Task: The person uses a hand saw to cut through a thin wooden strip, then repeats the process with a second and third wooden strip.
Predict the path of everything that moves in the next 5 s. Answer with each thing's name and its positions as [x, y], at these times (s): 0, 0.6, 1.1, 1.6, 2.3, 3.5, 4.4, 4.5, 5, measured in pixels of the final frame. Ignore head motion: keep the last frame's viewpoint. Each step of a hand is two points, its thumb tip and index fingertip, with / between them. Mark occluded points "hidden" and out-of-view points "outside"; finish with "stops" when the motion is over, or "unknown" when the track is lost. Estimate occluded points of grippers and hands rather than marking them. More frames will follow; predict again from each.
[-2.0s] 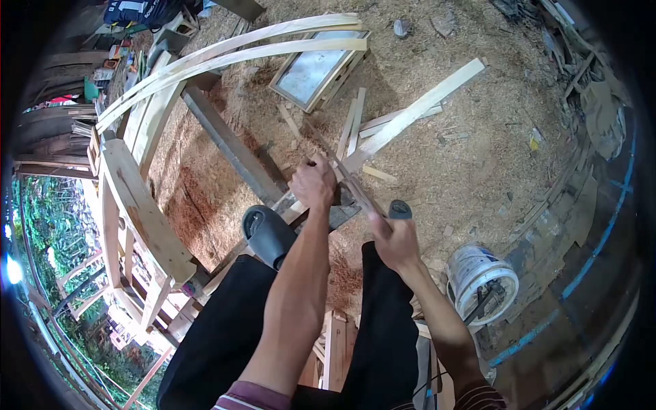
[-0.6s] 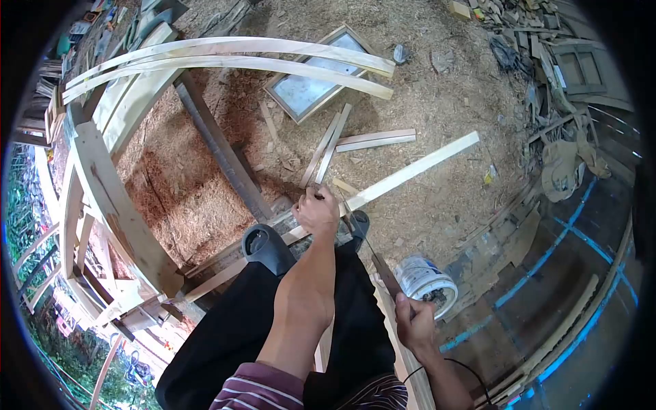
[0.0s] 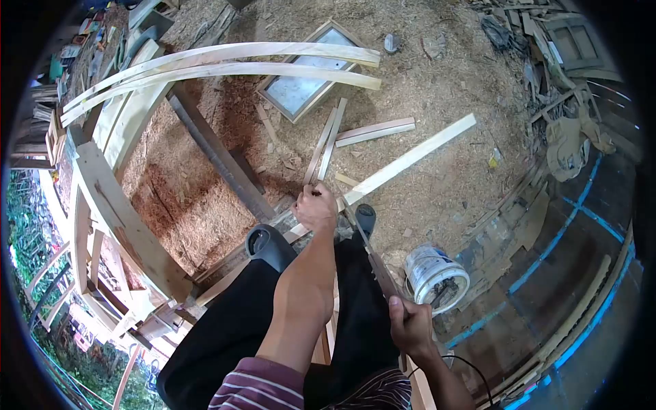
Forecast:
hand saw with wooden handle: [371, 254] [375, 260] [343, 200] [395, 261] [376, 248] [389, 254] [388, 259] [388, 254] [394, 250]
thin pale wooden strip: [348, 198] [348, 199] [350, 195] [342, 198] [345, 192] [339, 195] [338, 193] [336, 193] [343, 193]
left hand: [315, 186]/[313, 190] [318, 189]/[315, 192] [316, 186]/[312, 191] [320, 184]/[311, 190] [317, 184]/[309, 186] [334, 211]/[331, 201] [333, 204]/[328, 194] [333, 204]/[329, 194] [337, 191]/[331, 186]
right hand: [394, 298]/[398, 317] [397, 299]/[400, 316] [357, 222]/[360, 234] [414, 296]/[413, 302] [401, 288]/[404, 290] [411, 289]/[414, 292] [407, 293]/[408, 293] [409, 292]/[410, 294] [420, 291]/[422, 294]

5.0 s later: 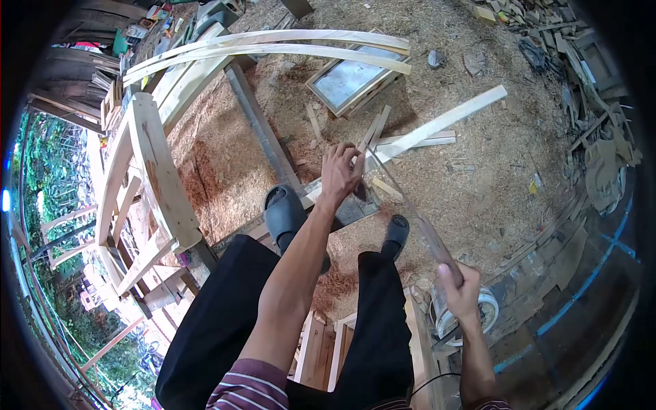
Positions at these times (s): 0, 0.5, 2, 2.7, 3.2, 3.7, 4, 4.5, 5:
hand saw with wooden handle: [414, 213] [383, 175] [405, 216] [402, 212] [408, 223] [397, 222] [411, 234] [389, 193] [392, 205]
thin pale wooden strip: [369, 162] [372, 167] [377, 173] [378, 172] stops
left hand: [363, 158]/[358, 154] [348, 145]/[346, 160] [354, 151]/[349, 160] stops
right hand: [441, 268]/[444, 277] [401, 219]/[402, 229] [420, 254]/[419, 277] [414, 251]/[410, 266] [423, 255]/[422, 273] [408, 264]/[408, 274] [428, 268]/[422, 272] [401, 220]/[402, 231] [404, 245]/[404, 258]

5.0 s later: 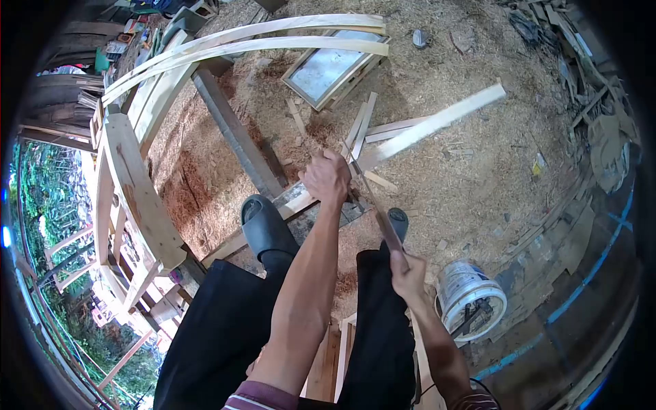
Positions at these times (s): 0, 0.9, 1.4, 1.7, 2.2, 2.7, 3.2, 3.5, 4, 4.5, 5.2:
hand saw with wooden handle: [377, 208] [373, 202] [381, 229] [381, 171] [366, 148] [410, 172] [469, 237] hidden hidden [128, 91] [311, 168]
thin pale wooden strip: [356, 167] [352, 169] [293, 208] [288, 212] [270, 221] [279, 226] [259, 274] [238, 246] [158, 157] [99, 197] [199, 276]
left hand: [328, 153]/[325, 161] [326, 155]/[322, 161] [325, 153]/[325, 161] [327, 152]/[326, 159] [328, 150]/[325, 150] [276, 247]/[263, 224] [225, 264]/[222, 249] [219, 266]/[218, 243] [192, 239]/[187, 222] [169, 215]/[170, 184] [259, 288]/[246, 258]
right hand: [393, 254]/[395, 266] [387, 238]/[387, 249] [404, 265]/[404, 287] [372, 194]/[384, 199] [355, 166]/[362, 167] [402, 196]/[407, 196] [459, 301]/[462, 301] unknown

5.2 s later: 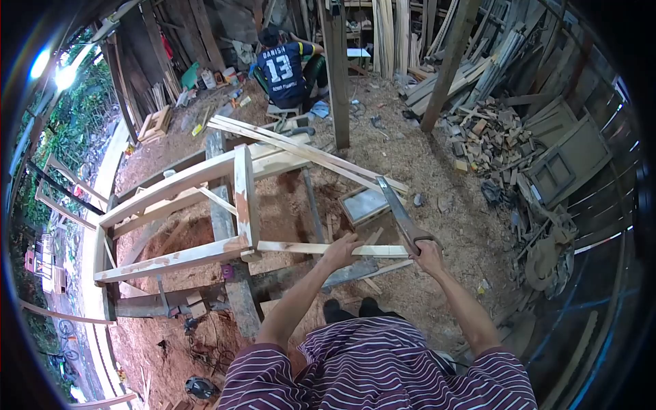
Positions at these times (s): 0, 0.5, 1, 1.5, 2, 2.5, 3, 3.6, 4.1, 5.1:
hand saw with wooden handle: [402, 217] [382, 227] [377, 224] [380, 218] [382, 249] [383, 254] [383, 254] [376, 252] [375, 246] [376, 243]
thin pale wooden strip: [326, 249] [337, 264] [338, 258] [341, 257] [356, 253] [358, 251] [365, 248] stops
left hand: [358, 259]/[363, 243] [352, 267]/[353, 256] [356, 247]/[353, 244] [362, 241]/[358, 247] [362, 241]/[358, 247] [363, 241]/[358, 248] [372, 245]/[363, 244] stops
right hand: [409, 258]/[418, 250] [394, 256]/[394, 251] [390, 246]/[390, 243] [390, 240]/[392, 238] [394, 269]/[392, 279] [395, 268]/[394, 279] [392, 267]/[391, 280] [386, 274]/[387, 283] [386, 267]/[387, 275] [385, 262]/[386, 270]

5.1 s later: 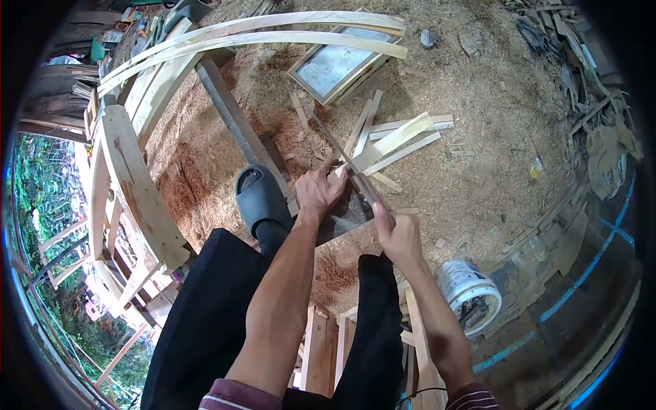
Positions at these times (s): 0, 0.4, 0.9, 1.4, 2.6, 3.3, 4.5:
hand saw with wooden handle: [354, 169] [350, 168] [351, 168] [354, 176] [361, 184] [342, 160] [356, 171]
left hand: [346, 170]/[333, 164] [348, 169]/[333, 165] [334, 160]/[331, 169] [335, 162]/[331, 170] [334, 162]/[330, 168] [335, 165]/[330, 169] [334, 154]/[331, 169]
right hand: [380, 217]/[386, 227] [375, 218]/[381, 227] [375, 216]/[382, 230] [383, 228]/[387, 232] [391, 235]/[393, 239] [356, 187]/[370, 207] [379, 217]/[381, 235]

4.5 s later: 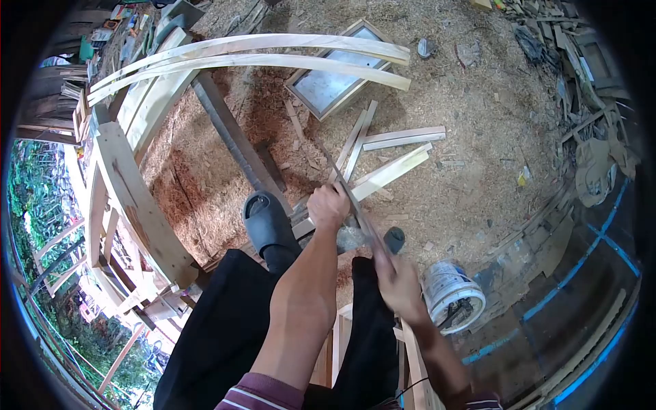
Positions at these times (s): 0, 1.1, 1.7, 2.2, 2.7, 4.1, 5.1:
hand saw with wooden handle: [359, 210] [365, 218] [383, 255] [379, 249] [382, 255] [373, 240] [379, 247]
right hand: [379, 253]/[380, 265] [385, 265]/[386, 275] [401, 312]/[401, 318] [400, 308]/[398, 311] [402, 317]/[402, 324] [392, 289]/[389, 290] [395, 296]/[396, 308]

